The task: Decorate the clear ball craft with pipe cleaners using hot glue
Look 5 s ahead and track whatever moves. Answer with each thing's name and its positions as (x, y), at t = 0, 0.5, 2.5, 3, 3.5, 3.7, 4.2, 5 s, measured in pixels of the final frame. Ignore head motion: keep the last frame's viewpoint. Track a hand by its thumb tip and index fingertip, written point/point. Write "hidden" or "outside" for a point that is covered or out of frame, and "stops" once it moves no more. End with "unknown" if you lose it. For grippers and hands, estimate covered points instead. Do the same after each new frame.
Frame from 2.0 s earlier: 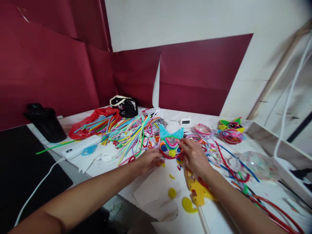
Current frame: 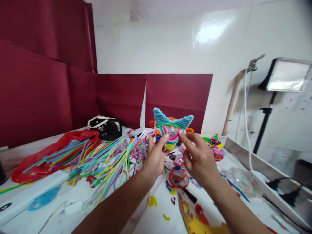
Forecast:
clear ball craft with blue ears: (171, 131) (169, 133) (167, 134) (167, 135) (174, 139) (177, 141) (174, 147) (162, 174)
right hand: (188, 150)/(177, 133) (186, 151)/(176, 131) (140, 148)/(136, 141) (134, 149)/(131, 144) (176, 158)/(172, 149) (190, 159)/(188, 151) (188, 171)/(185, 160) (196, 225)/(184, 214)

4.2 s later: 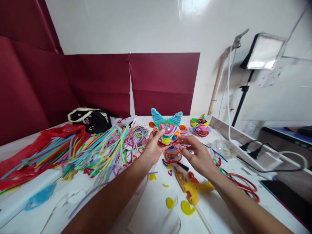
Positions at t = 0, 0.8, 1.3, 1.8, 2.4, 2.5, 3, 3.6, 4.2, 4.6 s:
clear ball craft with blue ears: (167, 129) (158, 155) (150, 136) (147, 136) (154, 143) (155, 144) (158, 146) stops
red pipe cleaner: (204, 154) (204, 154) (204, 154) (204, 154) (203, 148) (203, 146) (193, 143) (188, 141) (190, 143) (191, 143)
left hand: (166, 130)/(162, 127) (155, 154)/(156, 153) (147, 134)/(147, 131) (145, 135)/(146, 130) (151, 143)/(152, 141) (152, 144)/(152, 142) (158, 149)/(152, 146) (161, 150)/(152, 145) (161, 150)/(153, 145) (160, 150)/(153, 147)
right hand: (181, 148)/(177, 139) (190, 186)/(179, 181) (213, 174)/(205, 172) (241, 157)/(239, 155) (196, 146)/(200, 146) (197, 145)/(200, 145) (184, 143)/(181, 144) (167, 147)/(164, 147) stops

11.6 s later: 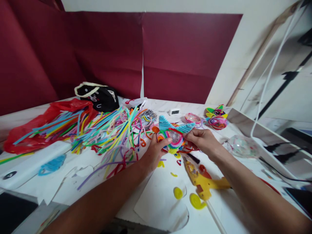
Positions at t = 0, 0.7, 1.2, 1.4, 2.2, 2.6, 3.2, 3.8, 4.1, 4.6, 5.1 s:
red pipe cleaner: (179, 133) (179, 133) (181, 134) (184, 134) (268, 148) (251, 157) (229, 159) stops
red-handled scissors: (269, 186) (269, 186) (269, 186) (269, 186) (269, 186) (269, 186) (269, 186) (269, 186) (250, 179) (246, 175) (242, 164)
right hand: (181, 135)/(190, 143) (180, 135)/(190, 144) (183, 134)/(193, 144) (190, 138)/(197, 148) (275, 150)/(270, 151) (256, 159)/(253, 161) (224, 186)/(209, 175) (220, 193)/(206, 180) (239, 179)/(232, 179) (236, 174)/(235, 179) (233, 153)/(236, 156)

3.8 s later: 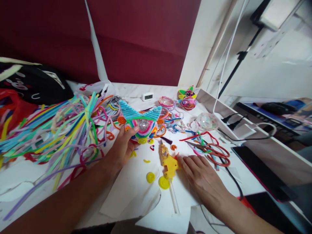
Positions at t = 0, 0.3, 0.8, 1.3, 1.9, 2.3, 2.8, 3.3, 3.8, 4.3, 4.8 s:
red-handled scissors: (210, 151) (209, 151) (207, 148) (204, 138) stops
pale pink pipe cleaner: hidden hidden hidden hidden hidden hidden hidden hidden (193, 125) (193, 117) (191, 108)
right hand: (187, 168)/(176, 160) (203, 152)/(198, 153) (201, 148)/(200, 152) (198, 131)/(200, 133) (198, 114)/(201, 118) (197, 123)/(199, 126) (193, 112)/(194, 117) (196, 117)/(195, 120) (200, 129)/(200, 130) (192, 117)/(191, 118) (193, 110)/(193, 109)

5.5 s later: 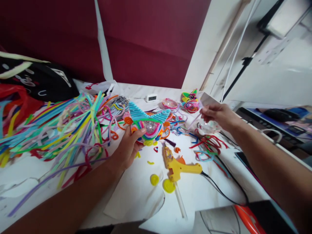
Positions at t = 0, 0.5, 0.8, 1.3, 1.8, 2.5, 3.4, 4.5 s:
clear ball craft with blue ears: (149, 125) (149, 125) (149, 125) (148, 124) (140, 120) stops
red-handled scissors: (208, 141) (212, 136) (208, 133) (200, 145) (194, 148) (196, 145) (220, 139) (228, 151)
pale pink pipe cleaner: (196, 117) (199, 104) (204, 88) (182, 121) (195, 164) (209, 179) hidden hidden
left hand: (148, 129)/(141, 126) (149, 130)/(142, 128) (148, 129)/(141, 126) (147, 129)/(139, 125) (139, 123)/(133, 122) (141, 123)/(134, 122) (142, 124)/(138, 122) (140, 123)/(135, 121)
right hand: (202, 108)/(206, 112) (201, 102)/(204, 107) (199, 101)/(203, 108) (181, 123)/(183, 128) (194, 163)/(186, 164) (201, 146)/(194, 145) (216, 140)/(217, 137) (226, 156)/(223, 148)

